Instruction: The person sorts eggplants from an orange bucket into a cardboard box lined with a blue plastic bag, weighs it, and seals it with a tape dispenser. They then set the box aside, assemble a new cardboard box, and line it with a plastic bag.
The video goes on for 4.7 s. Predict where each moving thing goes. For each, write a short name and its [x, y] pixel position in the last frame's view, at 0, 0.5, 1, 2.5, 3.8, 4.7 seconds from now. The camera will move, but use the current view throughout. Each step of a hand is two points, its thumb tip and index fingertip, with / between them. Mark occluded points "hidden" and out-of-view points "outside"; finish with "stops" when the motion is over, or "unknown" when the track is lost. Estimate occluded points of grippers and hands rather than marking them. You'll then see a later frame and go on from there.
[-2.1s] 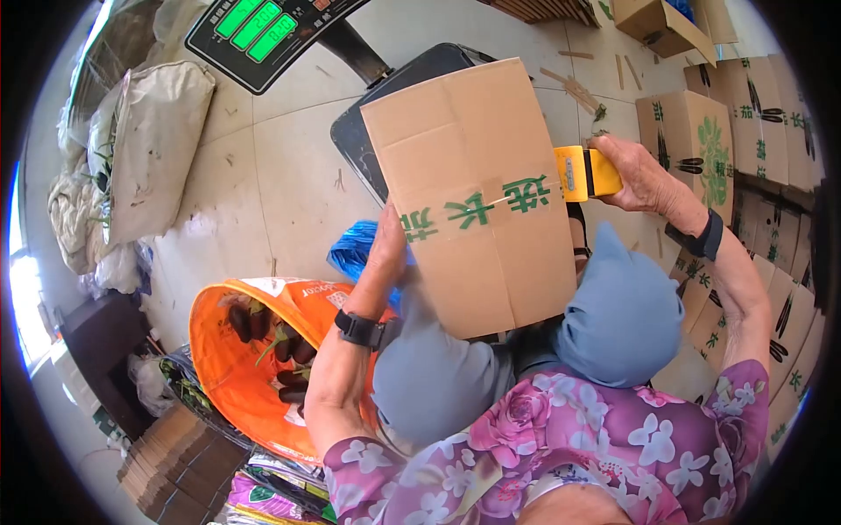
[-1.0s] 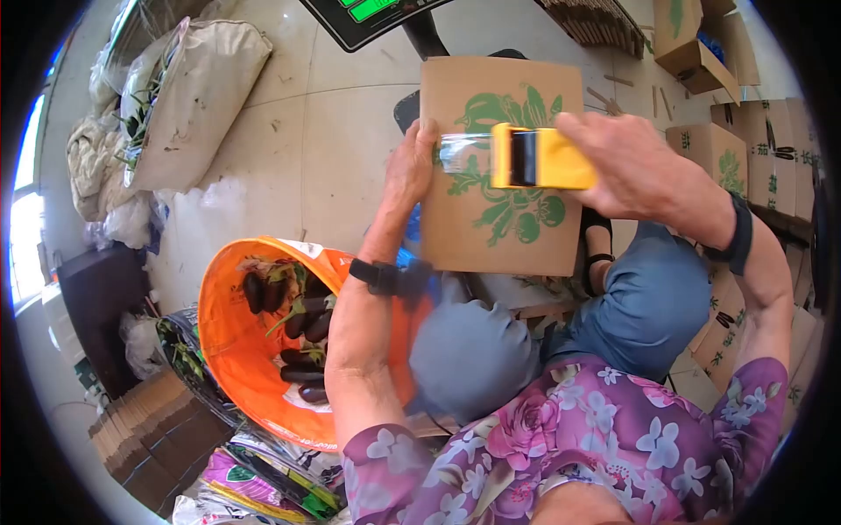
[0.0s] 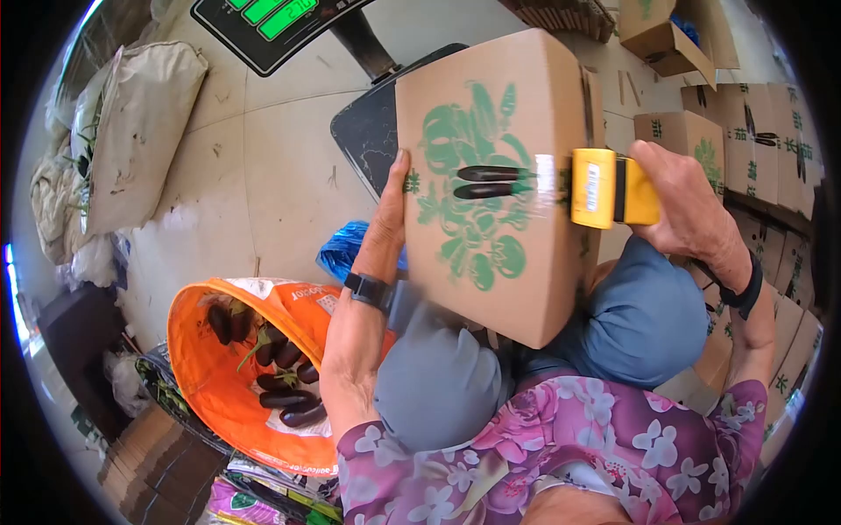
taped cardboard box with green print: [497, 186] [463, 169] [437, 171] [428, 165] [555, 194] [475, 194]
yellow tape dispenser: [614, 189] [482, 162] [617, 189] [525, 159] [662, 148] [571, 121]
left hand: [403, 148]/[441, 148] [397, 98]/[370, 86] [374, 105]/[371, 121] [373, 99]/[369, 122] [567, 209]/[590, 151] [373, 227]/[399, 223]
right hand: [632, 210]/[635, 160] [543, 179]/[533, 128] [616, 209]/[628, 171] [525, 170]/[523, 152] [663, 135]/[645, 134] [572, 110]/[540, 94]

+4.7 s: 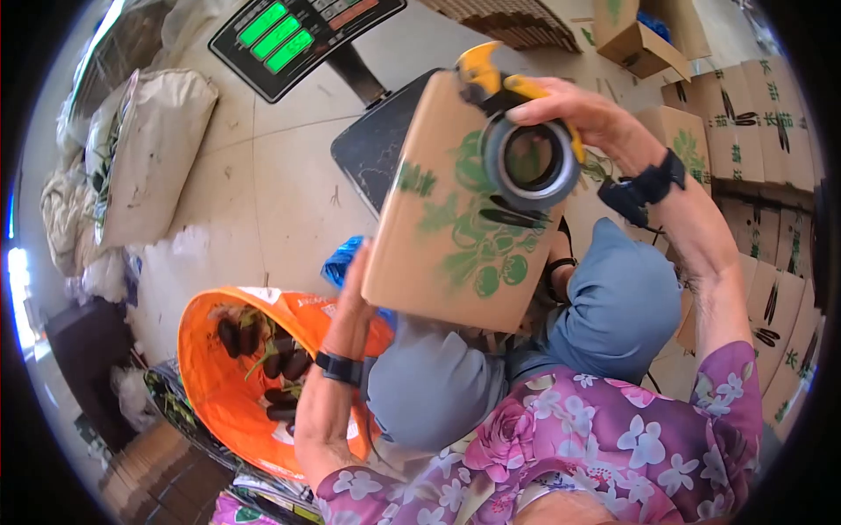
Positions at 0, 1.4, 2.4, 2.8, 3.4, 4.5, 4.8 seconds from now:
taped cardboard box with green print: [463, 210] [469, 190] [469, 190] [469, 190] [454, 194] [467, 197] [503, 193]
yellow tape dispenser: [522, 127] [482, 188] [476, 183] [467, 184] [503, 176] [497, 195] [638, 174]
left hand: [366, 241]/[390, 238] [397, 195]/[425, 198] [292, 216]/[304, 223] [370, 197]/[367, 204] [365, 158]/[351, 145] [388, 136]/[355, 119] [381, 133]/[356, 119]
right hand: [517, 117]/[495, 107] [495, 239]/[492, 160] [509, 219]/[500, 159] [495, 218]/[476, 150] [531, 214]/[512, 155] [530, 219]/[525, 164] [648, 196]/[657, 152]

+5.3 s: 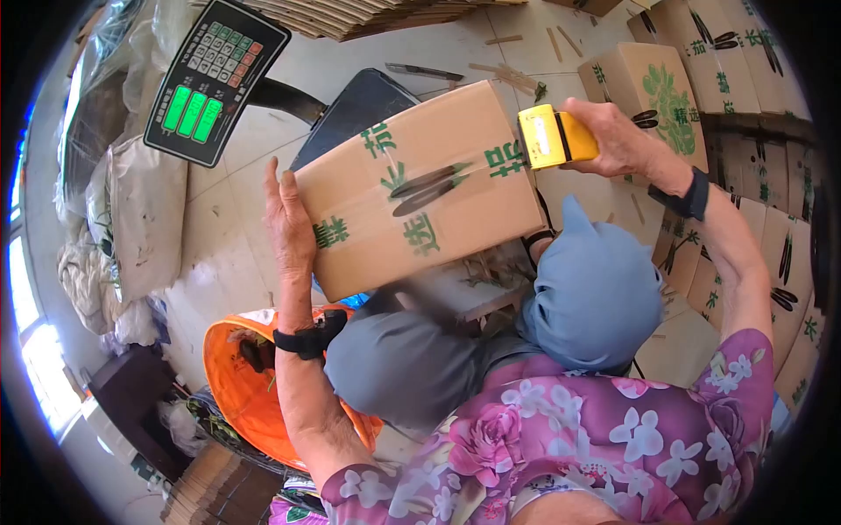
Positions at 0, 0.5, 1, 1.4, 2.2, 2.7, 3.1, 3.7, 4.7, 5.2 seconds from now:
taped cardboard box with green print: [418, 190] [419, 196] [419, 197] [423, 196] [424, 200] [413, 202] [415, 200] [424, 196] [571, 121] [698, 123]
yellow tape dispenser: [556, 138] [533, 175] [519, 170] [524, 162] [527, 163] [541, 138] [528, 138] [575, 175] stops
left hand: [288, 174]/[273, 160] [281, 176]/[262, 164] [281, 175]/[265, 164] [282, 176]/[273, 166] [281, 179]/[275, 174] [283, 174]/[272, 167] [286, 174]/[276, 166] [267, 189]/[299, 166] [472, 49]/[470, 48] [677, 47]/[648, 38]
right hand: [566, 163]/[565, 119] [540, 190]/[541, 150] [542, 176]/[534, 145] [553, 171]/[533, 145] [534, 174]/[530, 163] [523, 161]/[516, 147] [518, 174]/[519, 162] [496, 120]/[477, 128] [624, 154]/[592, 144] [685, 212]/[668, 206]

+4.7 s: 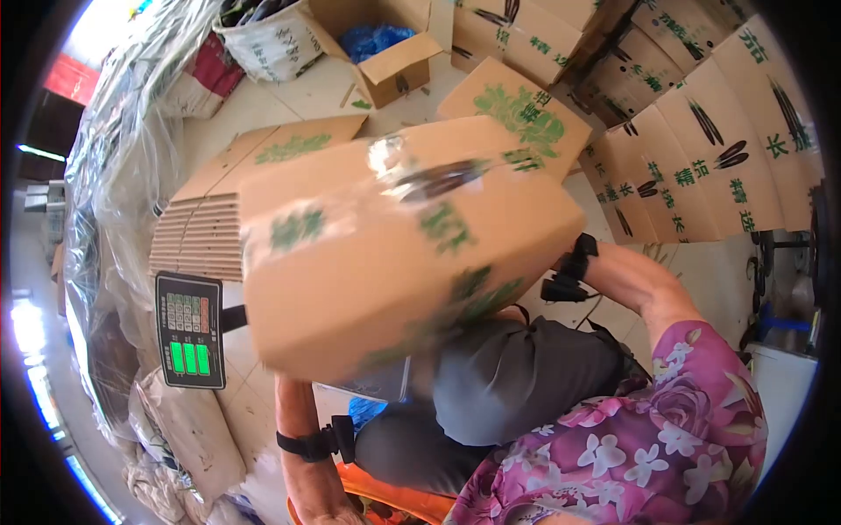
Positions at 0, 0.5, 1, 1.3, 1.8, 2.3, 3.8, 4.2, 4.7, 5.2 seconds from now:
taped cardboard box with green print: [407, 243] [538, 112] [542, 92] [539, 90] [533, 108] stops
foldable cardboard box: [269, 155] [269, 155] [269, 155] [269, 155] [269, 155] [269, 155] [223, 168] [216, 190] [229, 178] [278, 116]
stack of flattened cardboard boxes: [208, 223] [208, 223] [208, 223] [208, 223] [208, 223] [208, 223] [128, 301] [127, 309] [132, 308] [206, 446]
left hand: [299, 265]/[311, 246] [450, 89]/[439, 94] [457, 81]/[442, 86] [457, 81]/[437, 82] [333, 272]/[320, 279] [279, 315]/[283, 325] [166, 281]/[148, 284] [192, 305]/[174, 311] [190, 324]/[190, 312] [213, 345]/[218, 332]
right hand: [478, 219]/[455, 228] [589, 193]/[576, 198] [572, 184]/[566, 161] [571, 185]/[566, 169] [517, 267]/[512, 259] [356, 232]/[320, 194] [217, 245]/[191, 216] [222, 258]/[194, 235] [214, 239]/[226, 197] [288, 130]/[284, 118]

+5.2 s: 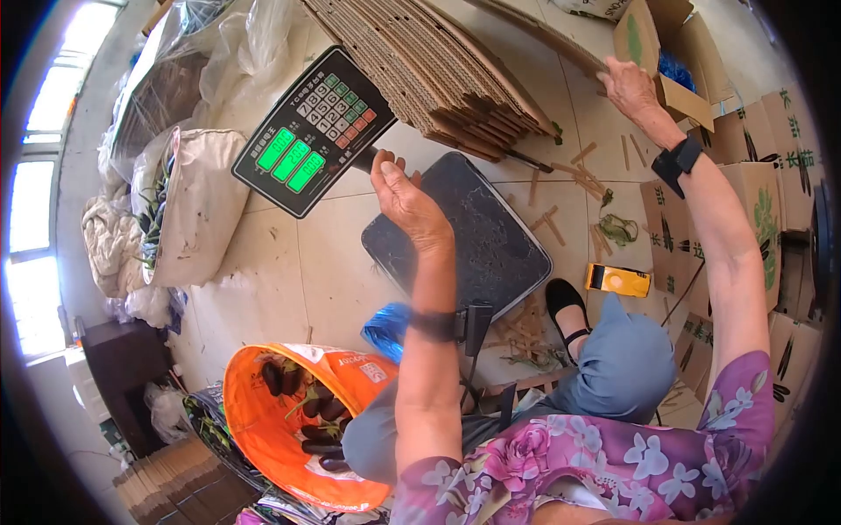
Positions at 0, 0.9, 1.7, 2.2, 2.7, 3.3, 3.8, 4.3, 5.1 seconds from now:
foldable cardboard box: [545, 33] [545, 138] [456, 322] [468, 313] [505, 305] [491, 301] [490, 283] [482, 301] [488, 306]
left hand: [381, 164]/[382, 153] [150, 427]/[128, 377] [258, 343]/[251, 293] [293, 379]/[284, 368] [413, 414]/[379, 408] [378, 386]/[397, 360] [352, 360]/[310, 321] [337, 322]/[338, 289] [371, 295]/[359, 257]

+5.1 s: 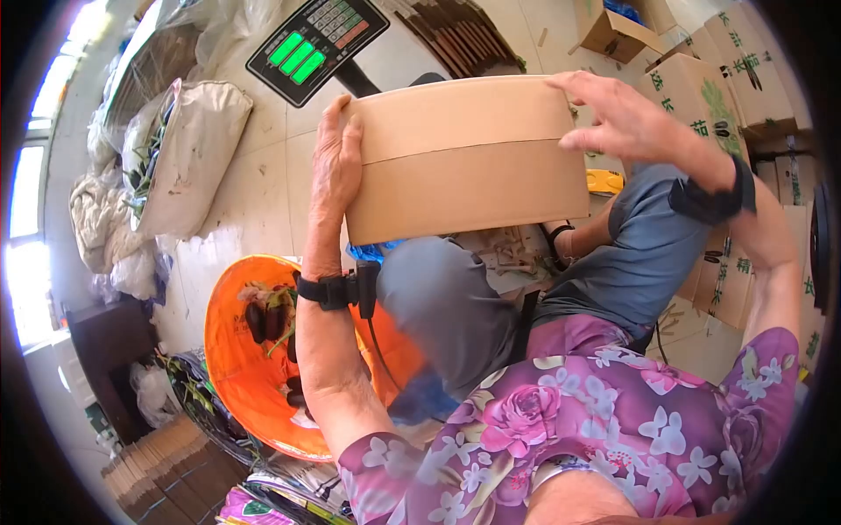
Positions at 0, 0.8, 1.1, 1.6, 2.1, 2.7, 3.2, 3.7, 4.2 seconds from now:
yellow tape dispenser: [605, 181] [605, 181] [605, 181] [605, 181] [605, 181] [616, 147] [484, 34] [436, 110] [446, 108]
foldable cardboard box: [467, 157] [452, 155] [453, 157] [476, 157] [462, 157] [461, 152] [463, 151] [425, 153] [425, 153]
left hand: [356, 121]/[347, 99] [299, 133]/[331, 116] [342, 127]/[329, 120] [376, 132]/[353, 95] [357, 107]/[337, 101] [351, 109]/[333, 97] [375, 114]/[350, 96] [375, 126]/[403, 126] [378, 139]/[409, 135]
right hand: [566, 139]/[547, 81] [523, 110]/[523, 50] [523, 98]/[524, 47] [515, 127]/[518, 50] [580, 126]/[573, 82] [619, 170]/[625, 149] [531, 112]/[508, 23] [496, 152]/[458, 71] [500, 156]/[466, 69]

